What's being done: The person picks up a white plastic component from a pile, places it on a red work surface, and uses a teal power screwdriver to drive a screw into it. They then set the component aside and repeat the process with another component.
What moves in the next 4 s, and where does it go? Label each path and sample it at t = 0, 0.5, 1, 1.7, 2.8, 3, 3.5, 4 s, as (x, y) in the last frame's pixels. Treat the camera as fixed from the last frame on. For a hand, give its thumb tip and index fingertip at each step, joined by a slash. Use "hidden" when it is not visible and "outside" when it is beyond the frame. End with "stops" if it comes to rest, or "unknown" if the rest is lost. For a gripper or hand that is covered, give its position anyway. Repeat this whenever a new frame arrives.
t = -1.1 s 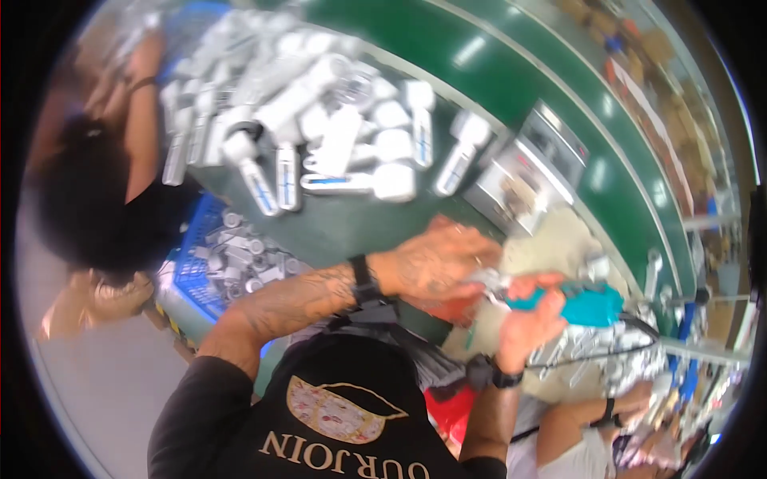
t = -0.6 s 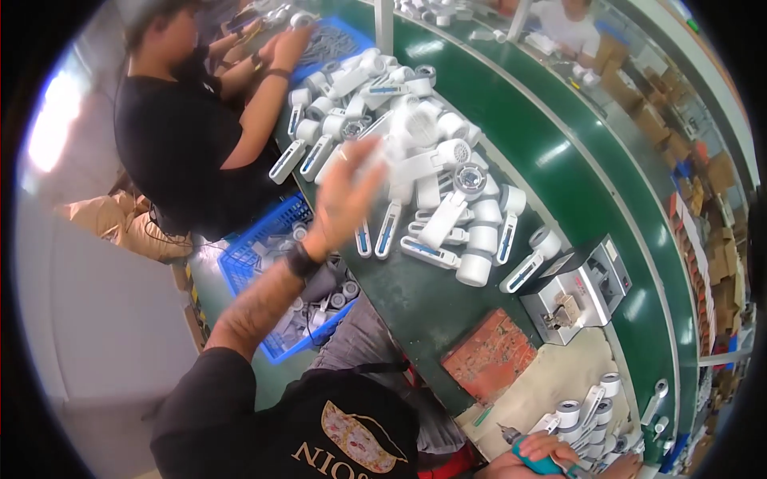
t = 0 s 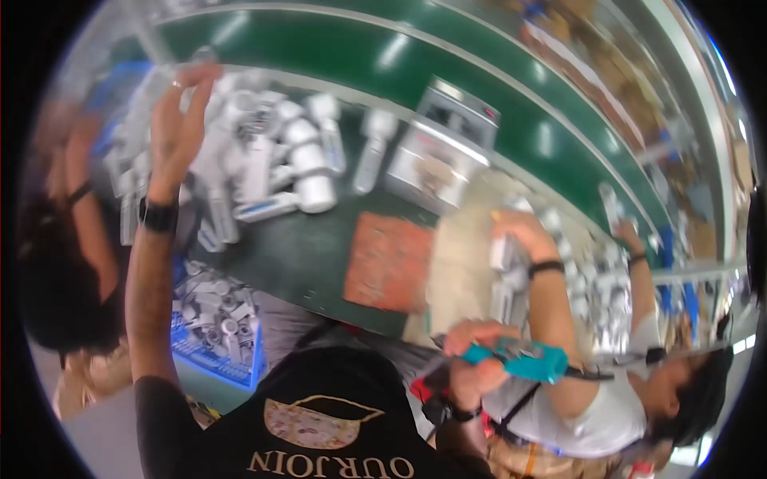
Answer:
teal power screwdriver: (518, 359) (520, 381) (549, 338) (501, 159) (515, 216) (526, 182) (530, 208) (522, 257)
white plastic handheld fan body: hidden (517, 229) (464, 263) (425, 259) (439, 262) stops
left hand: (211, 84)/(220, 74) (522, 248)/(504, 222) (444, 262)/(442, 245) (425, 274)/(434, 245) (429, 272)/(432, 242) (427, 272)/(433, 244) (420, 266)/(429, 242) (422, 268)/(434, 247)
right hand: (499, 370)/(486, 329) (488, 395)/(485, 349) (534, 346)/(513, 309) (476, 151)/(465, 153) (490, 208)/(476, 211) (496, 165)/(480, 164) (500, 188)/(479, 185) (498, 249)/(483, 237)

